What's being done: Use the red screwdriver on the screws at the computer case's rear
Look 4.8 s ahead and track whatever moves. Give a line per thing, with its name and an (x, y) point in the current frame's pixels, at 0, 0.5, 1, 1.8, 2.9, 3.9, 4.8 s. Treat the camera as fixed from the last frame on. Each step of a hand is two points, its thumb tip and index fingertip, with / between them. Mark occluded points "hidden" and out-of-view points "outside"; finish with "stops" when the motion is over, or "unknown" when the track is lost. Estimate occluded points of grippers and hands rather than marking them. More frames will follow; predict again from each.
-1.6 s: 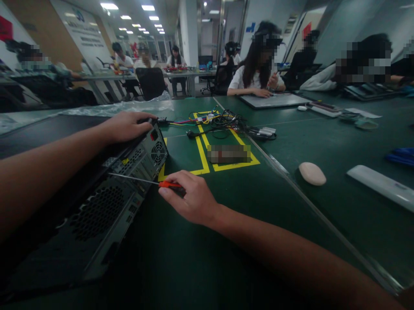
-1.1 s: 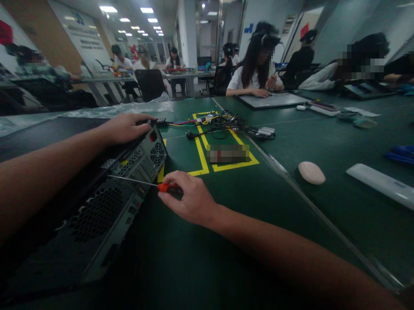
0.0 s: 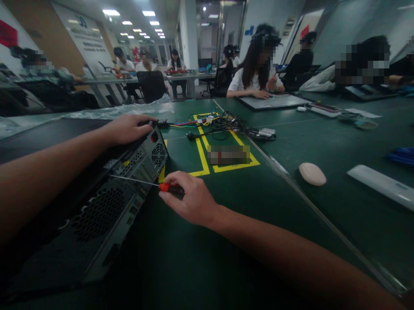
right hand: (157, 193)/(161, 187) (157, 193)/(160, 187) (157, 190)/(160, 189) (158, 194)/(161, 188) (156, 194)/(161, 188) (156, 195)/(161, 188) (155, 202)/(157, 193)

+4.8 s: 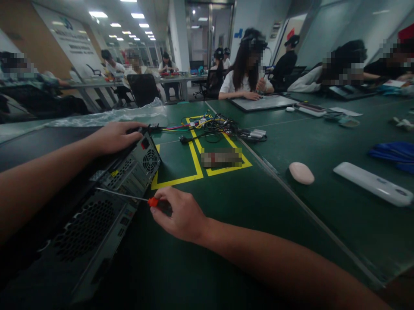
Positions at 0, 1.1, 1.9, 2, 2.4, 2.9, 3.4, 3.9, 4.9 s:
red-handled screwdriver: (153, 201) (156, 192) (152, 195) (152, 194) (150, 195) (150, 194) (151, 194) (147, 192) (148, 196)
right hand: (147, 211)/(149, 201) (151, 199)/(152, 190) (151, 196)/(151, 192) (150, 196)/(153, 195) (153, 193)/(147, 190) (153, 192)/(151, 192) (155, 190)/(150, 191) (148, 193)/(146, 192) (150, 194)/(150, 197)

